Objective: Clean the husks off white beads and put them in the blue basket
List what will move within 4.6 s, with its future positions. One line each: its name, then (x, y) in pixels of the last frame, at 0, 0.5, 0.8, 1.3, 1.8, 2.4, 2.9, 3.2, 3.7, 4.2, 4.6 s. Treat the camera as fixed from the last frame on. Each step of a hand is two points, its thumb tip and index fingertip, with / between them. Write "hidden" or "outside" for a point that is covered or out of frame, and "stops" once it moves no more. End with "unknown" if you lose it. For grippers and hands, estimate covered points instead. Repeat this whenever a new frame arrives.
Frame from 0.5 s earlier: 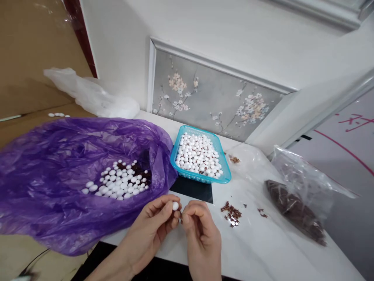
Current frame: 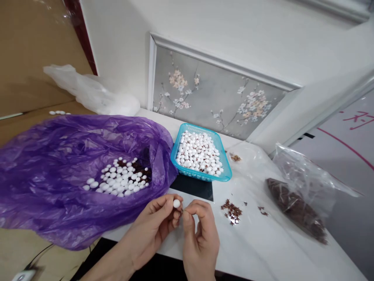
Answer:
white bead: (176, 204) (178, 204) (178, 205) (179, 206) (180, 206) (179, 204) (176, 204) (176, 206) (178, 206) (180, 206) (201, 181)
small thin metal pick: (182, 210) (185, 211) (183, 212) (182, 211) (183, 210) (187, 206) (190, 203) (189, 204) (187, 204) (191, 202) (246, 217)
left hand: (177, 199)/(181, 204) (178, 203)/(181, 198) (179, 204)/(179, 201) (180, 204)/(180, 203) (180, 207)/(179, 206) (179, 202)/(180, 201) (181, 208)/(179, 200) (180, 209)/(179, 204) (183, 213)/(180, 200) (185, 213)/(179, 202) (203, 183)/(204, 180)
right hand: (189, 214)/(185, 217) (191, 216)/(188, 220) (190, 217)/(187, 218) (188, 217)/(184, 219) (188, 215)/(184, 216) (186, 208)/(188, 205) (195, 207)/(192, 202) (193, 207)/(191, 202) (191, 206)/(186, 203) (196, 208)/(191, 203) (251, 220)/(245, 217)

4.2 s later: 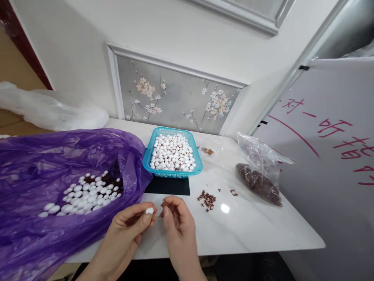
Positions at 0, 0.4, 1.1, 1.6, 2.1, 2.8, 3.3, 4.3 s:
white bead: (150, 211) (167, 183) hidden hidden hidden hidden hidden hidden
white bead: hidden hidden hidden hidden (129, 201) (147, 211) (151, 214) (150, 211)
small thin metal pick: (163, 205) (218, 205) (192, 212) (170, 218) (156, 221) (154, 217) (155, 216) hidden
left hand: (154, 216)/(150, 207) (170, 184)/(171, 181) (154, 163)/(164, 158) (94, 190)/(106, 184) (128, 201)/(132, 196) (147, 203)/(151, 214) (151, 210)/(152, 217) (150, 208)/(153, 206)
right hand: (168, 209)/(164, 205) (221, 207)/(218, 206) (207, 205)/(205, 204) (176, 218)/(173, 217) (160, 218)/(159, 218) (158, 215)/(156, 226) (158, 218)/(157, 227) (169, 206)/(167, 205)

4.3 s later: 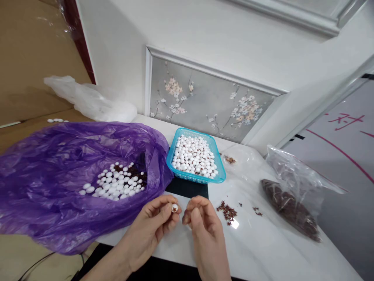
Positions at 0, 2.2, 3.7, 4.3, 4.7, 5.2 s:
left hand: (175, 205)/(177, 204) (120, 171)/(129, 168) (180, 203)/(185, 207) (182, 208)/(184, 206) (183, 210)/(183, 209) (183, 211)/(183, 211)
right hand: (193, 207)/(190, 206) (190, 217)/(187, 216) (194, 217)/(190, 225) (194, 217)/(189, 222) stops

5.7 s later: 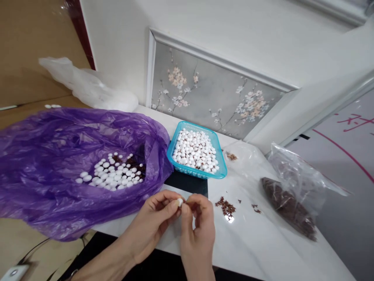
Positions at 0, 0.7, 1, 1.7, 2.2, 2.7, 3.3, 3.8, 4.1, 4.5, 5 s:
small thin metal pick: (188, 207) (191, 206) (188, 205) hidden hidden hidden (191, 215) (190, 213) (186, 212) stops
left hand: (181, 201)/(180, 201) (182, 207)/(180, 205) (183, 204)/(182, 198) (194, 158)/(200, 152) (183, 151)/(183, 157) (136, 154)/(146, 153) (109, 159)/(115, 156) (174, 204)/(177, 199) (172, 198)/(176, 196) (175, 205)/(177, 196) (176, 208)/(178, 202)
right hand: (189, 207)/(189, 203) (194, 210)/(194, 202) (193, 214)/(191, 202) (234, 214)/(230, 215) unknown

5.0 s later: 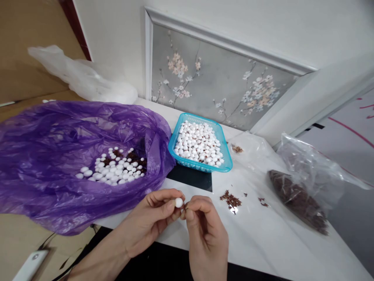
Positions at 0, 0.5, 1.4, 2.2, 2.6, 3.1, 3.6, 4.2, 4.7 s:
white bead: (178, 202) (178, 203) (178, 203) (178, 201) (177, 199) (176, 197) (176, 200) (179, 201) (178, 194)
small thin metal pick: (185, 208) (183, 209) (182, 208) hidden hidden (187, 204) (183, 204) (239, 208) (234, 206)
left hand: (177, 203)/(179, 196) (177, 202)/(178, 197) (177, 203)/(178, 199) (179, 202)/(177, 199) (179, 202)/(175, 199) (175, 200)/(177, 194) (180, 205)/(178, 201) (183, 204)/(181, 200) (180, 196)/(178, 189)
right hand: (191, 210)/(188, 215) (189, 212)/(186, 216) (190, 210)/(185, 218) (187, 205)/(182, 212) (184, 200)/(182, 205) (192, 207)/(189, 202) (187, 209)/(181, 206) (242, 212)/(238, 211) (242, 211)/(237, 212)

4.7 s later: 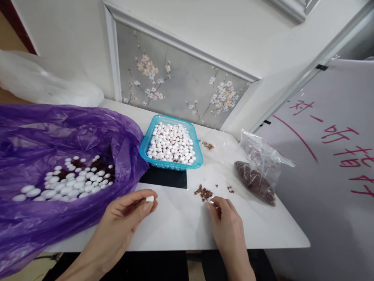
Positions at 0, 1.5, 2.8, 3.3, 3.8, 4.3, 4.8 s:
white bead: (150, 200) (151, 206) (124, 140) hidden hidden hidden hidden
small thin metal pick: (207, 201) (191, 207) hidden hidden (181, 215) (159, 208) (153, 207)
left hand: (151, 202)/(149, 195) (156, 210)/(156, 200) (127, 141)/(132, 136) (63, 178)/(86, 171) (79, 177)/(91, 174) (148, 195)/(152, 192) (148, 200)/(150, 201)
right hand: (213, 204)/(210, 206) (197, 209)/(191, 209) unknown

